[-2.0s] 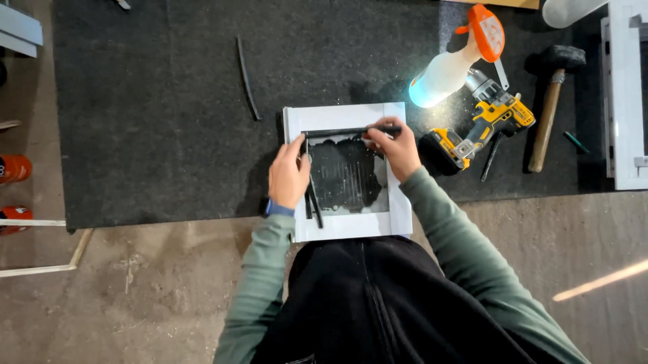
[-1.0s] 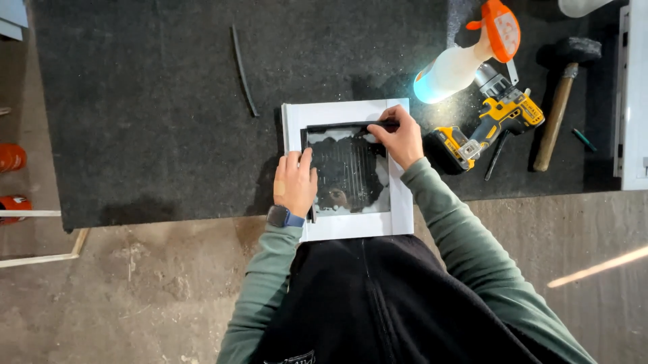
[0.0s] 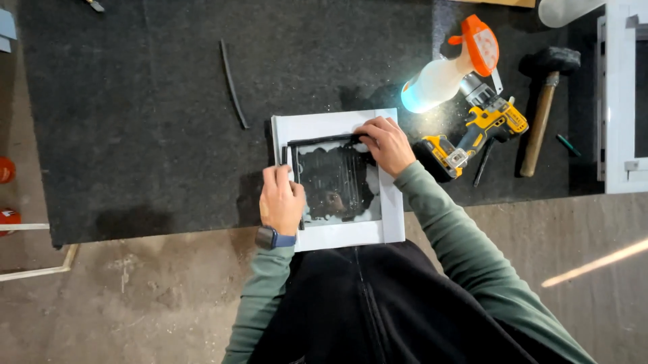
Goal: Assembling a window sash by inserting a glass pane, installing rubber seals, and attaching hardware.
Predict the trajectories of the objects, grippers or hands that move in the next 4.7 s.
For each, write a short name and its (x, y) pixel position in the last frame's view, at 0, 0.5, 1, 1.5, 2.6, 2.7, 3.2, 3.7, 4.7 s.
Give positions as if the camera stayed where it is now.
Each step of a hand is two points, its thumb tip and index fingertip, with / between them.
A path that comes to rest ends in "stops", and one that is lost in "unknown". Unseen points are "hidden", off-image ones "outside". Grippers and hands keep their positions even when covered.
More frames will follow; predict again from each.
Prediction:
black rubber seal strip: (332, 139) (344, 148) (340, 146) (312, 141) (337, 144) (337, 146) (308, 107) (307, 161) hidden
black rubber seal strip: (299, 192) hidden hidden hidden (312, 210) (309, 213) (305, 220) (337, 215) (345, 237)
black rubber seal strip: (292, 184) (295, 188) (302, 190) (255, 175) (265, 184) stops
left hand: (290, 182)/(288, 168) (310, 188)/(313, 170) (306, 187)/(311, 169) (276, 182)/(273, 166) (306, 176)/(300, 163) (312, 173)/(304, 154) (304, 147)/(297, 139) (308, 181)/(297, 162) (300, 184)/(299, 168)
right hand: (364, 139)/(358, 132) (387, 146)/(383, 140) (385, 145)/(380, 138) (354, 141)/(347, 130) (380, 147)/(379, 137) (382, 145)/(379, 137) (333, 207)/(338, 170) (367, 223)/(348, 209) (381, 222)/(362, 216)

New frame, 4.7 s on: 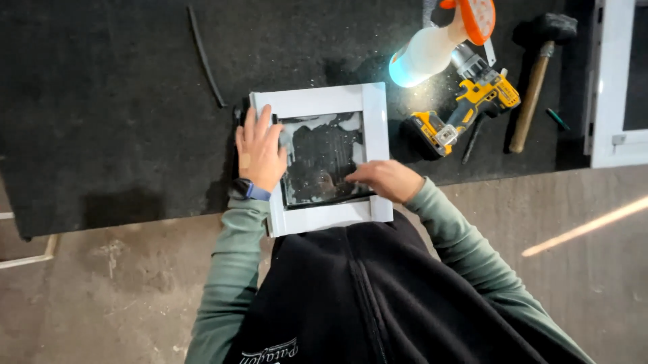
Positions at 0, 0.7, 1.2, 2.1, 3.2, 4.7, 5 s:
black rubber seal strip: (329, 201) (333, 201) (333, 201) (324, 188) (283, 170) (284, 170) (289, 170)
left hand: (281, 148)/(279, 130) (288, 149)/(285, 112) (288, 147)/(279, 102) (331, 121)/(339, 113) (284, 152)/(272, 141) (275, 121)/(253, 113) (276, 121)/(256, 116)
right hand: (367, 186)/(347, 180) (375, 204)/(365, 196) (374, 202)/(363, 195) (336, 197)/(335, 186) (285, 122)/(280, 116) (277, 115)/(285, 91) (277, 116)/(287, 96)

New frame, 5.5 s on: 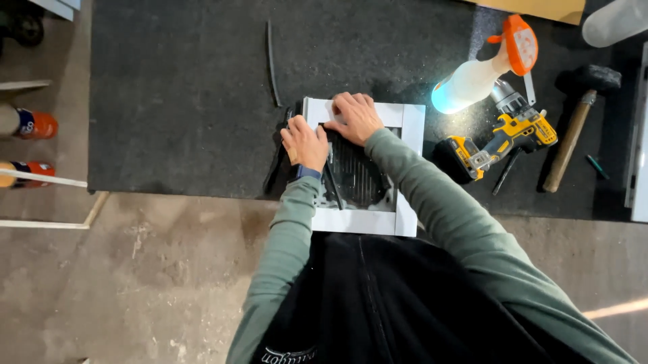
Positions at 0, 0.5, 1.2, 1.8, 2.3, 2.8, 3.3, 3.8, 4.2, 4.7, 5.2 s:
black rubber seal strip: (279, 152) (275, 151) (321, 178) (381, 183) (365, 199) (373, 205) (369, 209) (371, 203) (367, 204) (382, 214) (382, 214)
left hand: (319, 126)/(303, 121) (269, 175)/(263, 167) (304, 199)/(299, 190) (366, 221)/(353, 212) (325, 227)/(318, 200) (335, 234)/(328, 201) (336, 229)/(326, 202) (339, 230)/(328, 202) (337, 216)/(331, 194) (331, 218)/(327, 208) (363, 238)/(354, 218)
right hand: (327, 126)/(340, 111) (335, 203)/(326, 195) (345, 194)/(348, 179) (400, 175)/(395, 161) (373, 201)/(365, 193) (354, 206)/(350, 201) (359, 207)/(344, 204) (359, 207)/(339, 207) (347, 207)/(342, 200) (341, 203)/(327, 202) (340, 208)/(335, 206)

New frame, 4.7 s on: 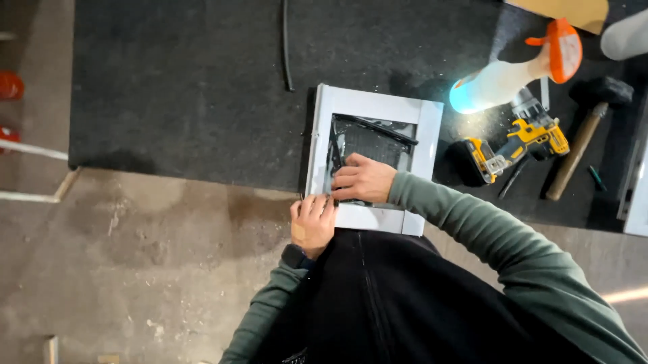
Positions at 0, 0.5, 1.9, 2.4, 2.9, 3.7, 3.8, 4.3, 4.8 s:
white window sash with glass pane: (372, 161) (372, 161) (381, 167) (385, 170) (388, 170) (391, 174) (392, 174) (391, 181) (382, 176)
black rubber seal strip: (335, 159) (341, 157) (337, 162) (339, 164) (340, 166) (347, 168) (348, 170) (348, 173) (344, 171)
left hand: (336, 210)/(332, 200) (367, 232)/(359, 212) (333, 207)/(312, 197) (332, 207)/(313, 199) (334, 193)/(316, 187) (339, 169)/(320, 160) (338, 169)/(322, 163) (342, 180)/(323, 166) (335, 169)/(313, 144)
right hand: (349, 197)/(334, 195) (346, 201)/(341, 198) (336, 206)/(312, 189) (343, 202)/(315, 189) (341, 194)/(315, 176) (347, 170)/(326, 154) (347, 170)/(324, 152) (350, 162)/(325, 150) (370, 130)/(370, 121)

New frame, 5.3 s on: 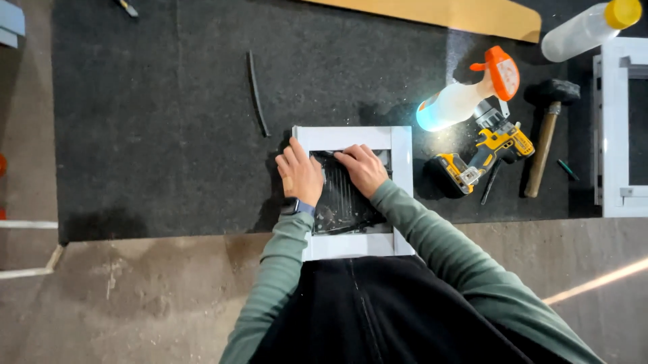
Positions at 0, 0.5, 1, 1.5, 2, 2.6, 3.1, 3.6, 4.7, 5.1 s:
black rubber seal strip: (356, 231) (356, 231) (356, 231) (356, 231) (356, 231) (363, 226) (356, 233) (358, 237) (367, 249) (368, 250)
left hand: (313, 159)/(290, 137) (311, 158)/(291, 137) (323, 159)/(320, 132) (309, 156)/(318, 135) (313, 159)/(318, 138) (327, 268)/(323, 233) (326, 267)/(323, 239) (328, 269)/(325, 244) (348, 255)/(347, 247) (348, 260)/(348, 247)
right hand: (349, 164)/(337, 154) (339, 163)/(337, 148) (338, 160)/(344, 133) (358, 166)/(357, 134) (347, 168)/(351, 140) (361, 236)/(340, 234) (355, 241)/(335, 237) (353, 245)/(332, 245) (372, 245)/(350, 250) (385, 250)/(363, 247)

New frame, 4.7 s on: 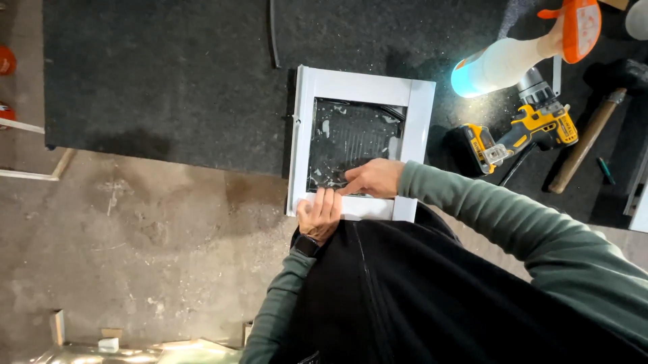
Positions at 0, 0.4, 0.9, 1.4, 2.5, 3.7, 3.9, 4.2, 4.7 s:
white window sash with glass pane: (356, 146) (356, 146) (356, 146) (356, 146) (356, 146) (356, 146) (356, 146) (339, 144) (340, 150)
black rubber seal strip: (362, 104) (362, 104) (362, 104) (362, 104) (362, 104) (362, 104) (358, 96) (349, 98) (345, 102)
left hand: (335, 200)/(334, 191) (333, 205)/(336, 192) (345, 200)/(348, 190) (353, 201)/(363, 185) (351, 204)/(363, 189) (359, 157)/(363, 147) (368, 115)/(380, 105) (372, 106)/(374, 95) (377, 104)/(380, 84)
right hand: (361, 193)/(336, 195) (374, 200)/(351, 193) (371, 196)/(355, 196) (387, 187)/(375, 182) (379, 201)/(371, 187) (401, 183)/(402, 164) (391, 121)/(394, 106) (389, 110)/(390, 100) (386, 105)/(389, 86)

